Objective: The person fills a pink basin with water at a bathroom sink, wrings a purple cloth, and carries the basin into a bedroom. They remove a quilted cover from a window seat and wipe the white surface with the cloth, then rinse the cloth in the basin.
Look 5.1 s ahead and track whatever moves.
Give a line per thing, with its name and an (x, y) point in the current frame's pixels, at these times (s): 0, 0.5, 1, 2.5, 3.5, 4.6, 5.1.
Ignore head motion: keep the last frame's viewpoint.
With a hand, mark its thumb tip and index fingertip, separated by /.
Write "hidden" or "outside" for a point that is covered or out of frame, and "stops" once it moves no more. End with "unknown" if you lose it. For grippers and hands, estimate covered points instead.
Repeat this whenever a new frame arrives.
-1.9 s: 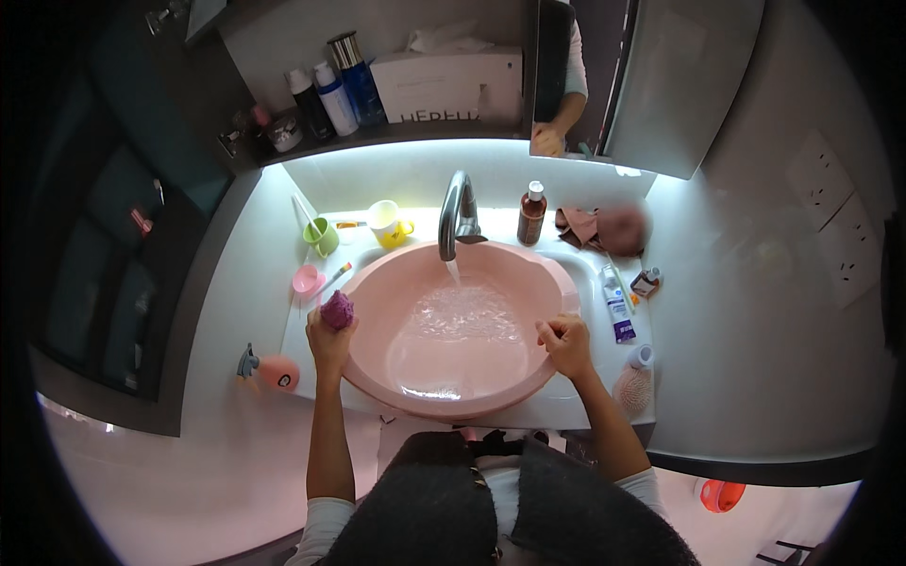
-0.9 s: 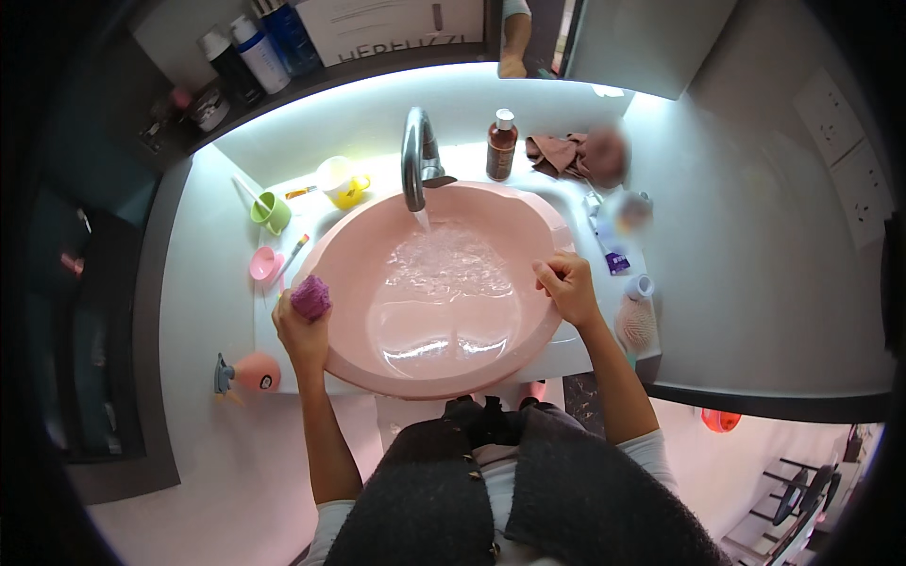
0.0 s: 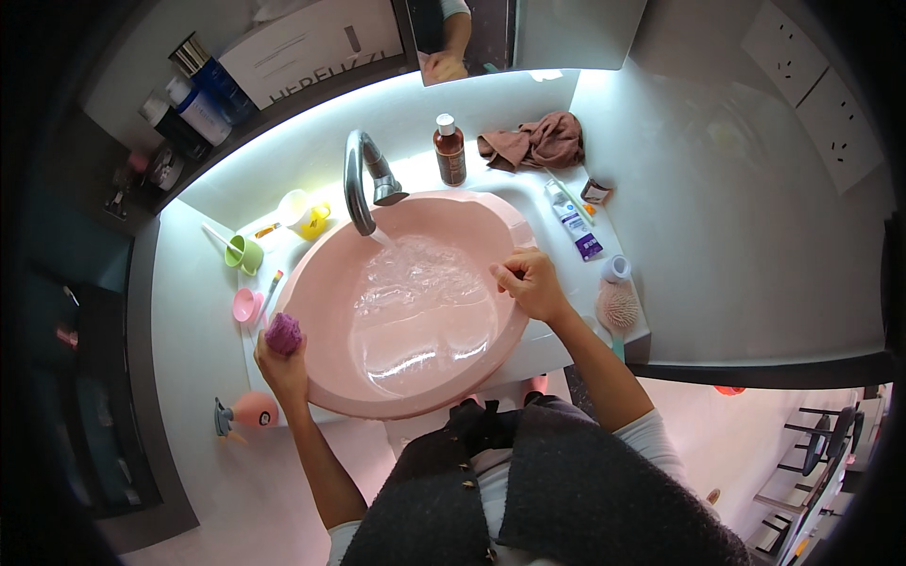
purple cloth: (283, 334) (284, 334) (285, 333) (287, 330) (296, 333) (380, 266) (404, 282)
left hand: (303, 337)/(283, 334) (301, 337)/(280, 332) (304, 336)/(283, 333) (304, 336)/(282, 330) (310, 338)/(287, 328) (329, 291)/(337, 279) (414, 286)/(415, 264)
right hand: (494, 268)/(505, 284) (494, 269)/(504, 285) (494, 270)/(505, 287) (496, 269)/(507, 285) (500, 266)/(512, 286) (429, 237)/(432, 220) (395, 243)/(405, 227)

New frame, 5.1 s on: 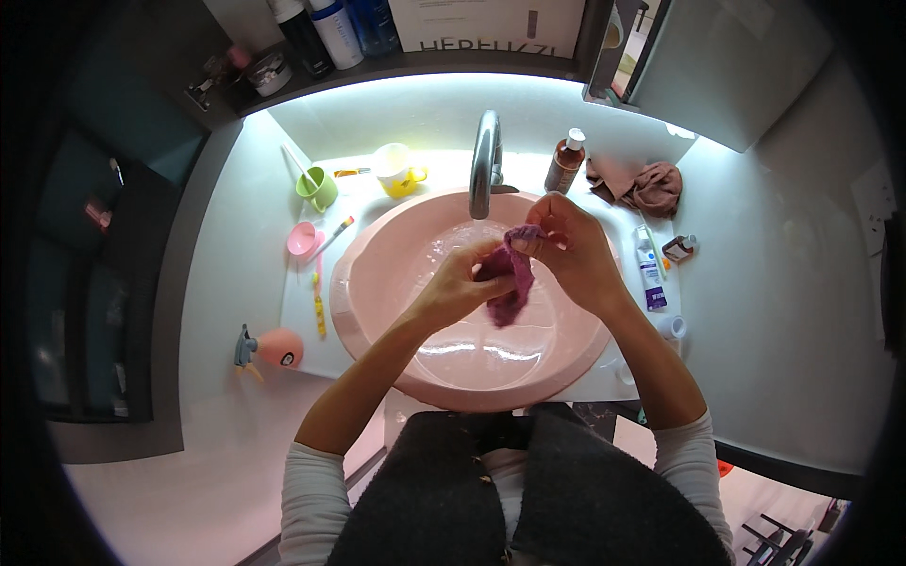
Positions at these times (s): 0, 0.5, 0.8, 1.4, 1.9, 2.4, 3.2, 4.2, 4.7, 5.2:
purple cloth: (510, 276) (519, 231) (499, 241) (488, 291) (472, 268) (450, 268) (474, 261) (488, 278) (490, 262) (449, 280)
left hand: (514, 282)/(519, 261) (455, 231)/(470, 221) (450, 240)/(453, 233) (423, 260)/(419, 245) (422, 263)/(414, 255) (446, 239)/(453, 260) (440, 252)/(434, 244) (462, 257)/(464, 260) (456, 247)/(458, 253) (459, 255)/(468, 260)
right hand: (519, 236)/(533, 225) (606, 204)/(597, 195) (599, 185)/(590, 178) (521, 289)/(508, 274) (466, 304)/(472, 294) (444, 277)/(442, 261) (493, 288)/(490, 273) (508, 270)/(510, 261) (491, 276)/(494, 272) (447, 278)/(451, 272)

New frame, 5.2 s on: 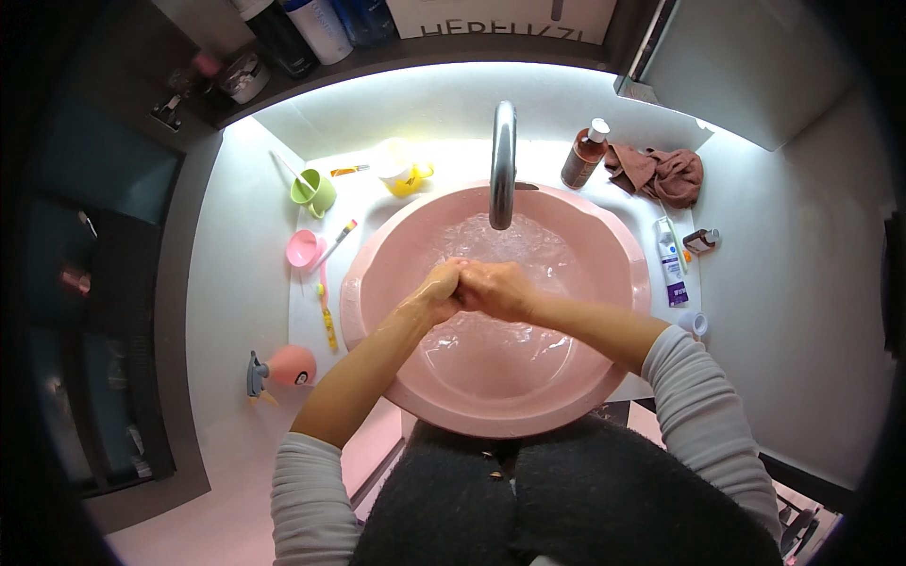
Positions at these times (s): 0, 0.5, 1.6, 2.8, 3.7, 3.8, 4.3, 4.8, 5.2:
purple cloth: (462, 290) (496, 275) (454, 291) (523, 282) (555, 293) (556, 292) (557, 284) (565, 289) (566, 285)
left hand: (470, 262)/(479, 264) (476, 286)/(475, 270) (446, 311)/(443, 293) (513, 296)/(518, 281) (477, 190)/(472, 200) (473, 189)/(468, 197) (478, 187)/(484, 203) (470, 192)/(483, 205) (471, 191)/(484, 204)
right hand: (460, 290)/(464, 283) (529, 286)/(524, 284) (532, 192)/(557, 183) (523, 301)/(523, 279) (559, 308)/(559, 287) (559, 304)/(558, 283) (562, 296)/(559, 274) (570, 301)/(567, 278) (570, 298)/(569, 276)

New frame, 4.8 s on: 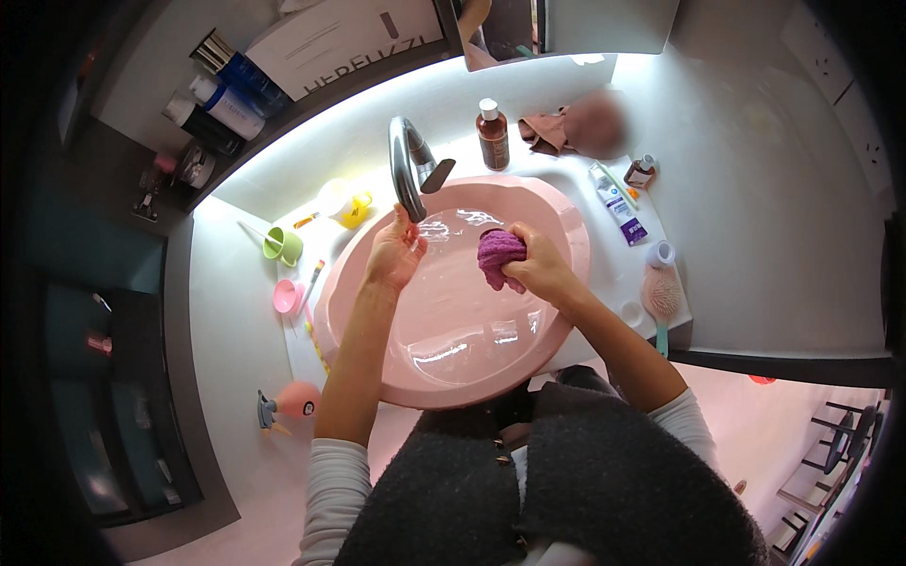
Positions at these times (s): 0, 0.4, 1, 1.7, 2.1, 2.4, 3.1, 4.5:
purple cloth: (500, 258) (501, 254) (503, 254) (503, 254) (503, 253) (503, 252) (471, 259) (418, 234)
left hand: (395, 203)/(411, 211) (395, 202)/(412, 209) (397, 201)/(412, 216) (397, 207)/(414, 215) (398, 203)/(416, 215) (400, 203)/(415, 214) (471, 280)/(471, 258) (424, 240)/(423, 223)
right hand: (509, 268)/(498, 247) (508, 265)/(500, 245) (512, 263)/(502, 245) (508, 266)/(503, 249) (512, 263)/(504, 245) (512, 262)/(504, 244) (482, 273)/(476, 253) (429, 272)/(419, 207)

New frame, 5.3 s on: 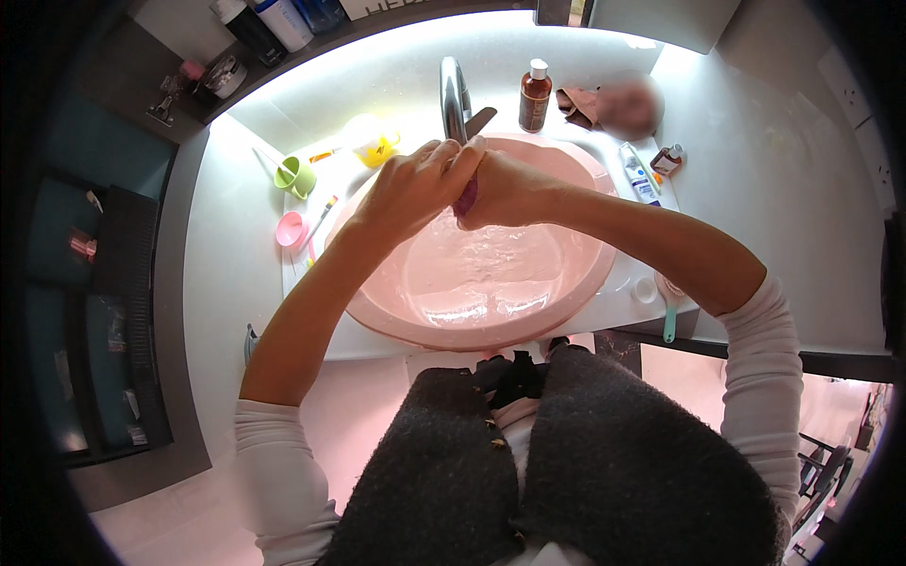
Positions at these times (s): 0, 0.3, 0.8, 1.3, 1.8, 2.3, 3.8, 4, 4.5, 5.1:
pink plastic basin: (474, 245) (474, 245) (474, 245) (474, 245) (474, 245) (470, 253) (678, 528) (700, 524) (767, 466) (828, 375)
purple cloth: (464, 197) (467, 189) (446, 168) (422, 203) (310, 202) (316, 223) (690, 413) (747, 413) (811, 363) (836, 280)
left hand: (454, 175)/(476, 143) (454, 179)/(449, 164) (466, 197)/(456, 193) (431, 229)/(422, 219) (332, 207)/(326, 210) (329, 219)/(340, 214) (688, 422)/(689, 417) (744, 423)/(741, 420) (807, 376)/(806, 372) (836, 288)/(834, 287)
right hand: (464, 220)/(462, 203) (472, 182)/(478, 174) (451, 152)/(446, 131) (509, 178)/(518, 171) (580, 158)/(594, 130) (594, 206)/(602, 175) outside outside (750, 537)/(759, 538) (829, 432)/(836, 426)

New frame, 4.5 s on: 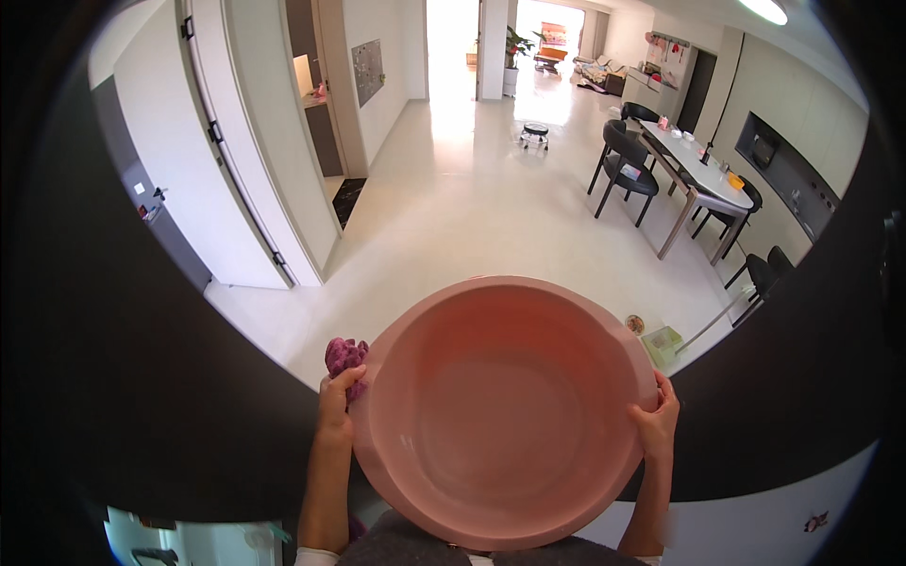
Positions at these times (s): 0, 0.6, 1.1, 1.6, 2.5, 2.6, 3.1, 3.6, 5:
pink plastic basin: (503, 412) (427, 251) (365, 188) (347, 143) (371, 103) (376, 100) (394, 84) (410, 73) (434, 61)
purple cloth: (345, 361) (301, 260) (286, 187) (288, 150) (336, 98) (341, 97) (364, 81) (385, 69) (415, 59)
left hand: (359, 371)/(362, 364) (311, 260)/(315, 259) (292, 188)/(296, 189) (294, 148)/(296, 151) (339, 99)/(341, 99) (342, 98)/(344, 99) (367, 81)/(368, 82) (387, 69)/(389, 71) (416, 59)/(417, 60)
right hand: (632, 404)/(649, 369) (522, 228)/(524, 206) (441, 172)/(447, 161) (402, 128)/(409, 121) (407, 99)/(416, 96) (409, 95)/(419, 91) (425, 79)/(433, 76) (434, 68)/(442, 65) (452, 59)/(455, 59)

